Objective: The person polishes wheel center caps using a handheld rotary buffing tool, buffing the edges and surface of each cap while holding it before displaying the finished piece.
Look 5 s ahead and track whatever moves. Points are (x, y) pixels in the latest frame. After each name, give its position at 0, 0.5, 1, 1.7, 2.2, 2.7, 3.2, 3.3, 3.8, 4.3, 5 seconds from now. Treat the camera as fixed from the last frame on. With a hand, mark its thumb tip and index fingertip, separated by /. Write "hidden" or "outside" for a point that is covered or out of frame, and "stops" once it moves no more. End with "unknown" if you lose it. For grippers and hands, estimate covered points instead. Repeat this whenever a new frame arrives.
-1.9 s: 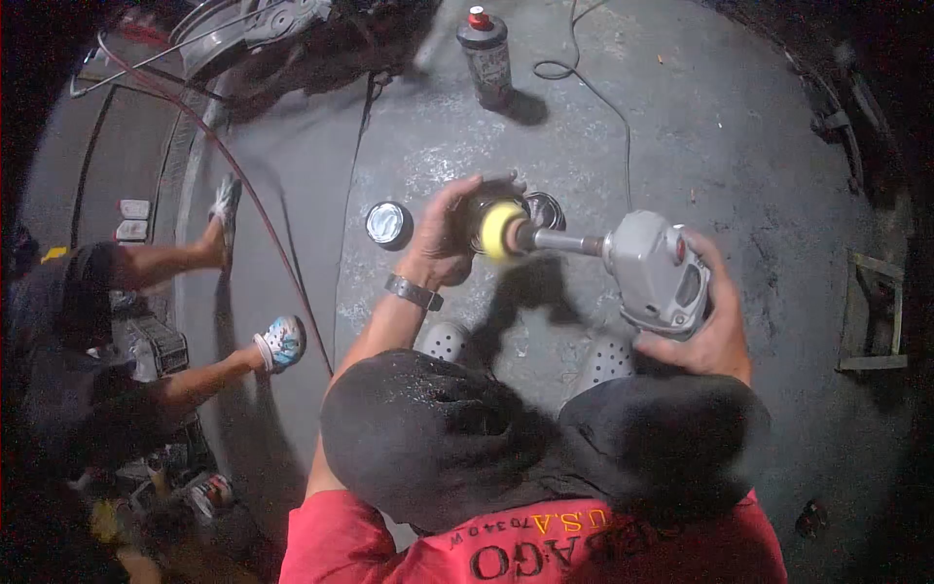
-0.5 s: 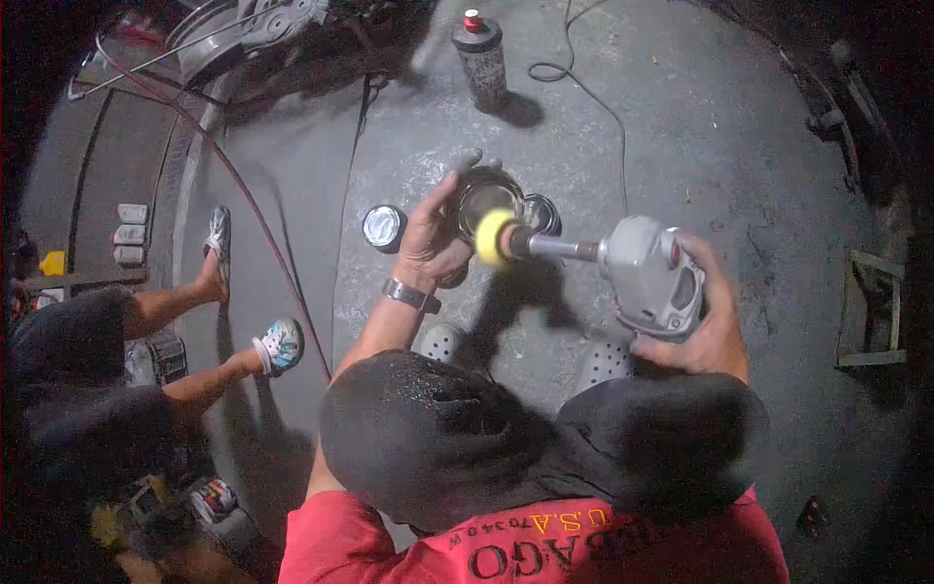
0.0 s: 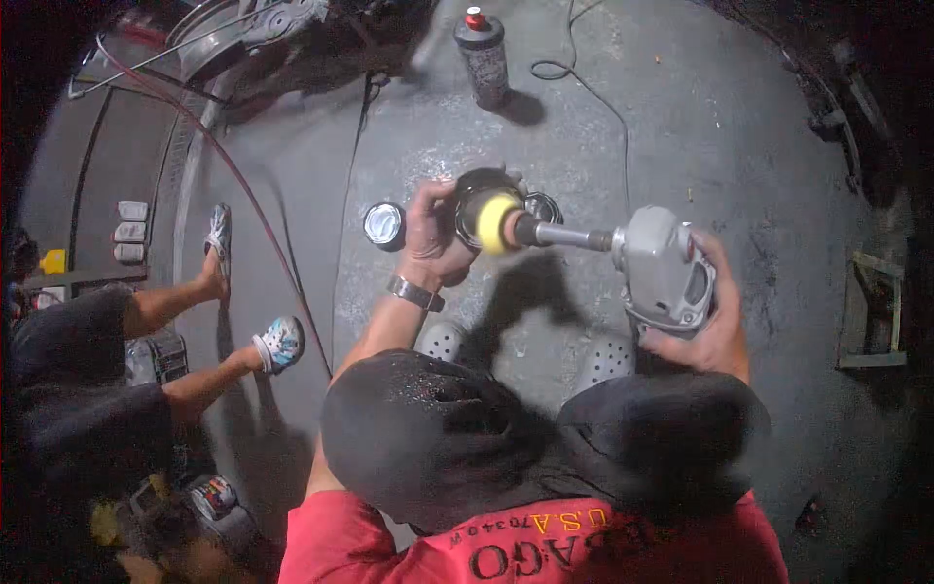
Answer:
rotary buffer with yellow pad: (651, 257) (635, 271) (637, 271) (637, 270) (639, 269) (651, 263) (653, 261) (651, 263) (656, 260) (640, 271) (647, 266)
left hand: (447, 178)/(501, 169) (467, 177)/(500, 173) (477, 183)/(504, 181) (462, 182)/(497, 181) (455, 180)/(493, 173) (453, 179)/(490, 171) (450, 174)/(504, 169) (449, 176)/(503, 169) (466, 181)/(506, 170) (466, 171)/(506, 164) (446, 166)/(502, 161)

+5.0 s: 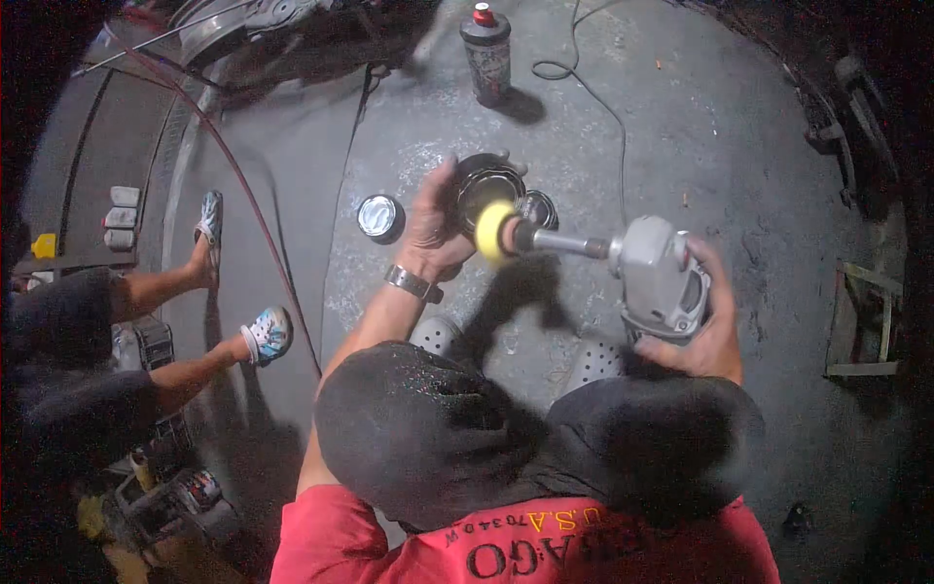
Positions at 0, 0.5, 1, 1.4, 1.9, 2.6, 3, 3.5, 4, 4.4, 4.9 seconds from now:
left hand: (448, 157)/(503, 155) (452, 169)/(511, 161) (455, 162)/(501, 153) (457, 170)/(506, 166) (446, 158)/(504, 161) (449, 169)/(496, 158) (449, 162)/(493, 156) (475, 164)/(507, 159) (488, 180)/(511, 185) (484, 168)/(512, 182) (470, 171)/(507, 176)

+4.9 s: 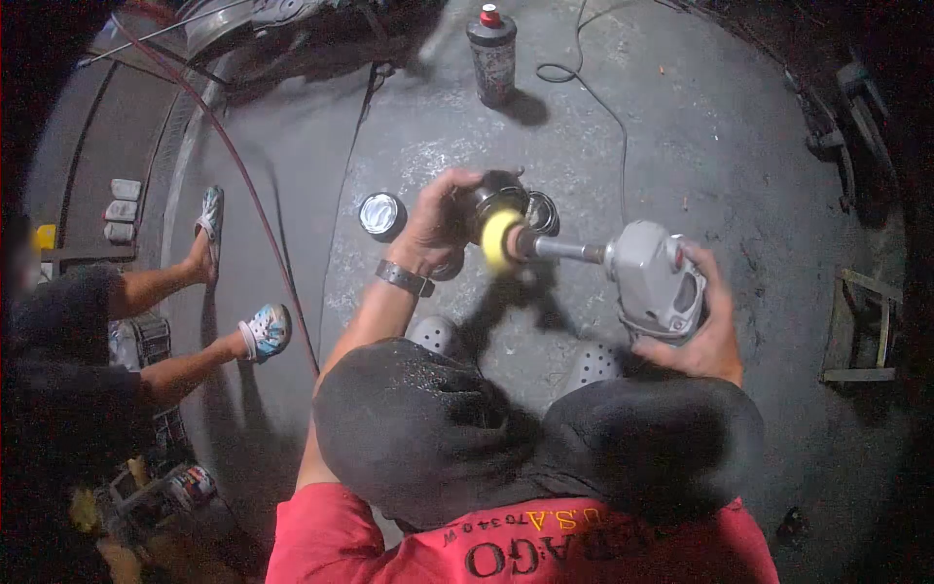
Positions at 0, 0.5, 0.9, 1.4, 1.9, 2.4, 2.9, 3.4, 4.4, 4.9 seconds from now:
rotary buffer with yellow pad: (642, 269) (647, 264) (638, 272) (658, 262) (648, 273) (656, 262) (642, 278) (654, 264) (659, 268) (665, 275)
right hand: (636, 350)/(675, 245) (639, 347)/(678, 242) (635, 354)/(674, 248) (649, 342)/(684, 240) (643, 356)/(678, 247) (644, 346)/(682, 243) (636, 356)/(674, 249) (641, 350)/(681, 245) (644, 354)/(682, 247) (655, 358)/(693, 249)

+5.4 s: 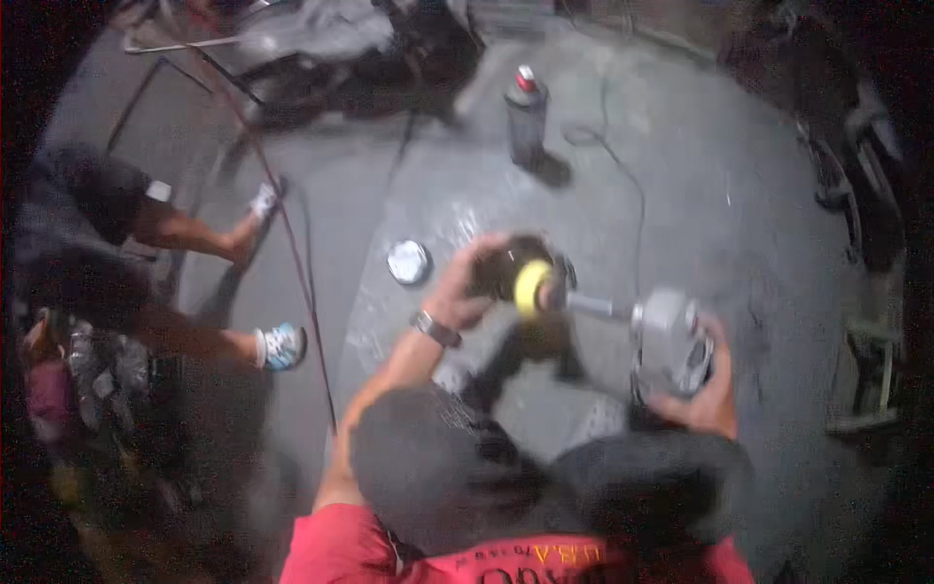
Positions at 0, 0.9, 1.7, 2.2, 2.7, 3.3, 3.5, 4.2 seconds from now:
rotary buffer with yellow pad: (665, 328) (690, 310) (703, 329) (704, 312) (706, 325) stops
black wheel center cap: (514, 266) (440, 236) (440, 217) (428, 228) (427, 239) (432, 226) (444, 217) (464, 225)
left hand: (503, 235)/(524, 237) (392, 227)/(421, 215) (390, 201)/(438, 184) (378, 197)/(422, 177) (423, 229)/(431, 218) (426, 221)/(432, 212) (431, 224)/(431, 212) (451, 225)/(442, 190)
right hand: (647, 408)/(689, 318) (673, 342)/(712, 300) (685, 357)/(721, 327) (684, 352)/(716, 328) (688, 347)/(719, 327) stops

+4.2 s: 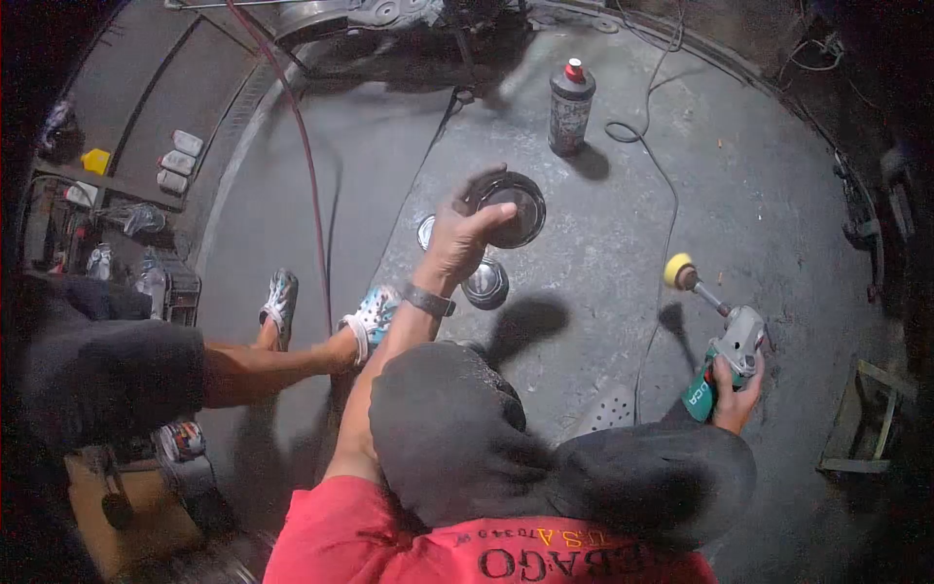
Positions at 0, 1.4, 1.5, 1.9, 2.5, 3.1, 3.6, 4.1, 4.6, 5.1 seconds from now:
rotary buffer with yellow pad: (737, 342) (732, 307) (740, 304) (878, 310) hidden hidden (865, 467) hidden hidden hidden
black wheel center cap: (508, 209) (517, 245) stops
black wheel center cap: (485, 283) (485, 283) (485, 283) (485, 283) (485, 283) (485, 283) (485, 283) (346, 196) (80, 160) (52, 165)
left hand: (512, 208)/(503, 171) (491, 229)/(490, 214) (467, 236)/(467, 228) (294, 348)/(309, 344) (209, 422)/(234, 412) (309, 337)/(322, 339) (477, 280)/(426, 255) (308, 133)/(239, 127) unknown
right hand: (722, 361)/(749, 343) (714, 328)/(749, 308) (723, 332)/(758, 304) (866, 405)/(888, 279) unknown

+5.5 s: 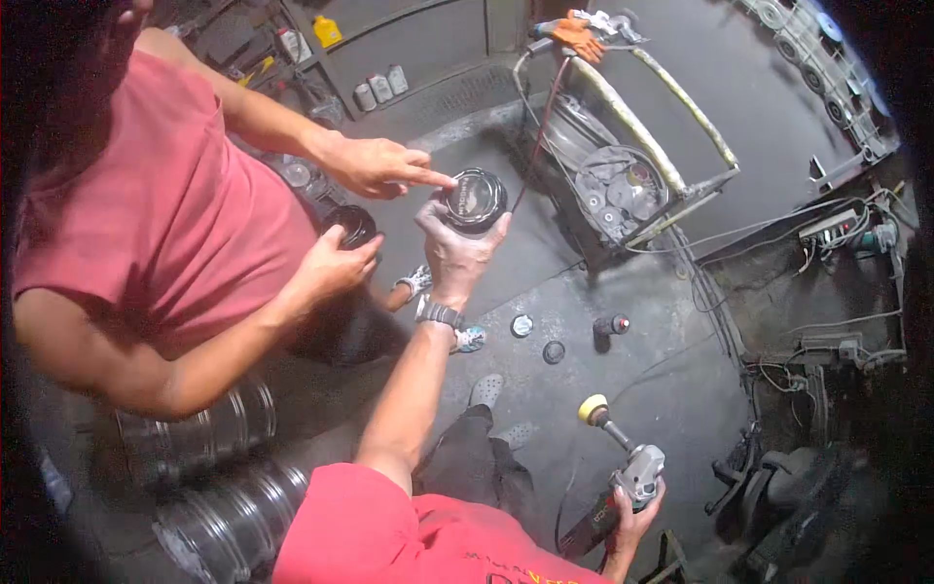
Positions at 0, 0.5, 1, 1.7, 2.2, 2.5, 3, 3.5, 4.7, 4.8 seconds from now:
rotary buffer with yellow pad: (635, 476) (637, 479) (637, 475) (627, 481) (622, 437) (624, 445) (653, 472) (625, 500) (601, 469) (603, 467)
black wheel center cap: (474, 200) (490, 199) (506, 215) (498, 340) (526, 354) stops
silver-faced wheel center cap: (521, 326) (521, 326) (521, 326) (521, 326) (521, 326) (521, 326) (542, 315) (597, 340) (594, 390) (594, 394)
left hand: (509, 218)/(447, 204) (523, 218)/(463, 203) (538, 241)/(485, 200) (519, 355)/(484, 328) (528, 366)/(528, 342) (532, 349)/(522, 326) (547, 333)/(545, 302) (588, 345)/(617, 349) (607, 378)/(611, 389) (608, 382)/(611, 393)
right hand: (618, 493)/(651, 472) (616, 495)/(652, 475) (616, 492)/(651, 474) (621, 491)/(637, 483) (614, 451)/(610, 439) (618, 459)/(615, 445) (631, 477)/(644, 471) (604, 501)/(633, 499) (579, 485)/(617, 471) (578, 483)/(618, 469)

